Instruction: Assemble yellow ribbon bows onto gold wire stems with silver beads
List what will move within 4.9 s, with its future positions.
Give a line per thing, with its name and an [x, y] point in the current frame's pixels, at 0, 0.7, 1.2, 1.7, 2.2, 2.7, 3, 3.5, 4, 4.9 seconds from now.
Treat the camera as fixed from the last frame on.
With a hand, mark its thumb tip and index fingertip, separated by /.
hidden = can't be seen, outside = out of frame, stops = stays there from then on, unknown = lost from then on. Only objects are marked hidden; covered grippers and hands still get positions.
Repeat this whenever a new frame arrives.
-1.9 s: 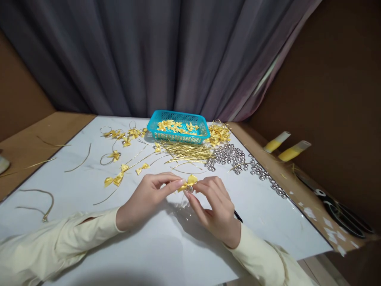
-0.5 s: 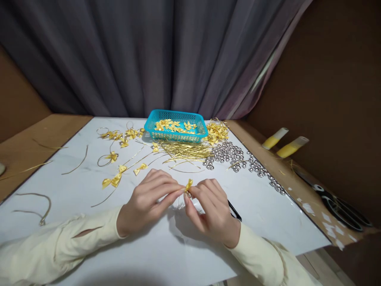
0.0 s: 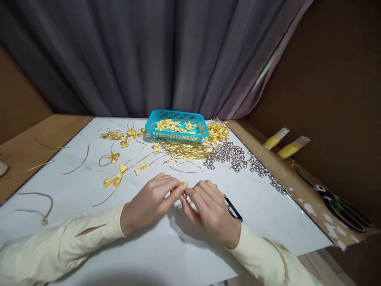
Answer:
yellow ribbon bow with a threaded silver bead: [185, 187] [181, 186] [180, 188] [177, 188] [178, 187] [177, 186] [177, 186] [177, 186] [178, 188] [174, 186]
left hand: [183, 188]/[182, 196] [179, 189]/[180, 196] [180, 187]/[178, 196] [179, 181]/[177, 191] [178, 181]/[179, 190] [176, 180]/[179, 183] [176, 180]/[179, 184] [176, 179]/[178, 182] [177, 182]/[180, 185] [175, 178]/[177, 183]
right hand: [183, 198]/[183, 198] [184, 194]/[186, 203] [183, 194]/[185, 204] [183, 191]/[180, 195] [182, 189]/[177, 187] [182, 188]/[182, 181] [183, 188]/[187, 181] [178, 186]/[177, 187] [178, 186]/[177, 193] [187, 184]/[184, 191]

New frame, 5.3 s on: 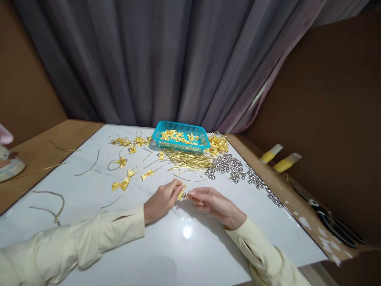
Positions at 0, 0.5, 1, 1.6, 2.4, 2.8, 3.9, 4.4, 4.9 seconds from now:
yellow ribbon bow with a threaded silver bead: [181, 193] [181, 193] [183, 193] [181, 181] [189, 184] [189, 186] [187, 188] [188, 193] [191, 200]
left hand: [181, 187]/[183, 192] [181, 188]/[183, 192] [180, 186]/[182, 191] [183, 172]/[181, 178] [190, 173]/[188, 180] [187, 175]/[185, 184] [189, 183]/[176, 197] [189, 189]/[176, 203] [190, 196]/[178, 209]
right hand: [189, 192]/[187, 201] [191, 197]/[188, 206] [189, 215]/[189, 222] [209, 204]/[197, 204] [195, 193]/[193, 207] [199, 195]/[201, 208] [196, 198]/[197, 207] [194, 194]/[196, 206] [194, 196]/[205, 212]

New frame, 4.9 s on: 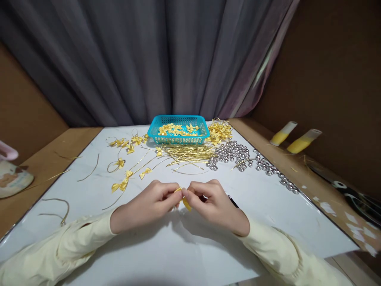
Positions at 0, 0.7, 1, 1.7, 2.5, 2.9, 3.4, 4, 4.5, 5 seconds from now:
yellow ribbon bow with a threaded silver bead: [183, 197] [183, 199] [182, 199] [182, 200] [179, 182] [181, 186] [182, 188] [181, 196] [182, 200] [180, 195]
left hand: [182, 192]/[170, 207] [185, 193]/[173, 209] [186, 192]/[174, 208] [188, 189]/[174, 203] [180, 174]/[182, 193] [180, 183]/[184, 185] [180, 190]/[187, 185] [181, 200]/[184, 191] [179, 205]/[183, 195] [180, 198]/[183, 193]
right hand: [186, 193]/[199, 208] [187, 194]/[197, 209] [188, 195]/[195, 210] [188, 200]/[194, 216] [188, 176]/[189, 192] [188, 187]/[188, 198] [184, 194]/[180, 206] [188, 201]/[186, 213] [192, 201]/[191, 215] [186, 191]/[190, 204]

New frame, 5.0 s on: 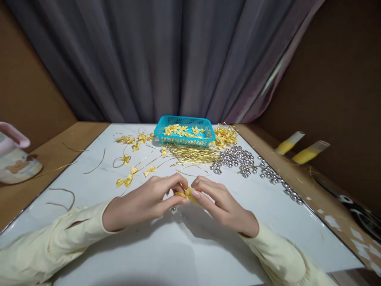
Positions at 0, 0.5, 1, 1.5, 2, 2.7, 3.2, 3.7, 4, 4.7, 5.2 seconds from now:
yellow ribbon bow with a threaded silver bead: [186, 195] [187, 198] [188, 200] [187, 202] [184, 203] [182, 204] [185, 195] [185, 193] [184, 195] [184, 203] [185, 203]
left hand: [187, 198]/[189, 194] [181, 202]/[183, 201] [179, 201]/[182, 198] [180, 203]/[179, 208] [178, 201]/[169, 210] [172, 200]/[177, 207] [187, 198]/[173, 207] [188, 195]/[181, 205] [185, 203]/[186, 209] [182, 205]/[183, 212] [183, 201]/[181, 199]
right hand: [194, 192]/[196, 205] [195, 193]/[200, 206] [194, 192]/[202, 206] [192, 194]/[199, 209] [186, 194]/[196, 211] [188, 195]/[199, 209] [190, 191]/[201, 206] [188, 194]/[193, 205] [187, 196]/[191, 208] [193, 199]/[188, 201] [199, 203]/[194, 206]

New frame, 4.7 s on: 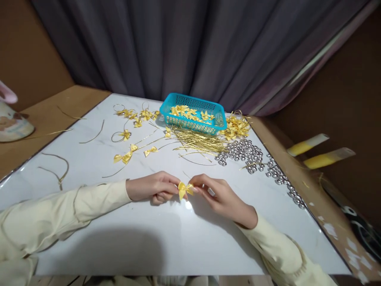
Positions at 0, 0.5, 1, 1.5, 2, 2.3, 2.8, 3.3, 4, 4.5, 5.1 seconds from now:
left hand: [183, 192]/[183, 198] [185, 188]/[182, 185] [188, 193]/[180, 204] [187, 194]/[175, 203] [187, 192]/[179, 203] [186, 191]/[181, 203] [186, 191]/[180, 202] [182, 185]/[177, 194] [185, 187]/[183, 200] [184, 187]/[184, 199] [184, 187]/[177, 200]
right hand: [195, 187]/[190, 188] [200, 192]/[195, 194] [198, 196]/[194, 202] [196, 194]/[188, 198] [189, 188]/[187, 193] [192, 186]/[191, 194] [194, 191]/[197, 201] [193, 185]/[194, 193] [197, 189]/[193, 198] stops

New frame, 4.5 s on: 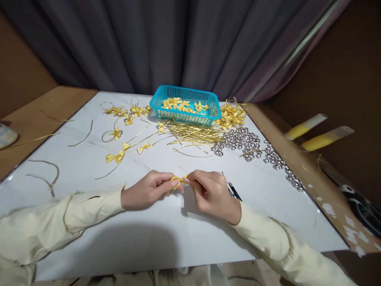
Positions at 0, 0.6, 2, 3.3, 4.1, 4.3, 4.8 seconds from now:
left hand: [178, 181]/[180, 193] [179, 181]/[173, 195] [172, 186]/[174, 190] [170, 184]/[173, 192] [180, 167]/[178, 174] [181, 169]/[180, 178] [182, 171]/[178, 180]
right hand: [194, 182]/[190, 190] [192, 184]/[191, 193] [191, 190]/[184, 196] [191, 189]/[187, 195] [186, 178]/[183, 185] [186, 178]/[183, 186] [192, 183]/[184, 191]

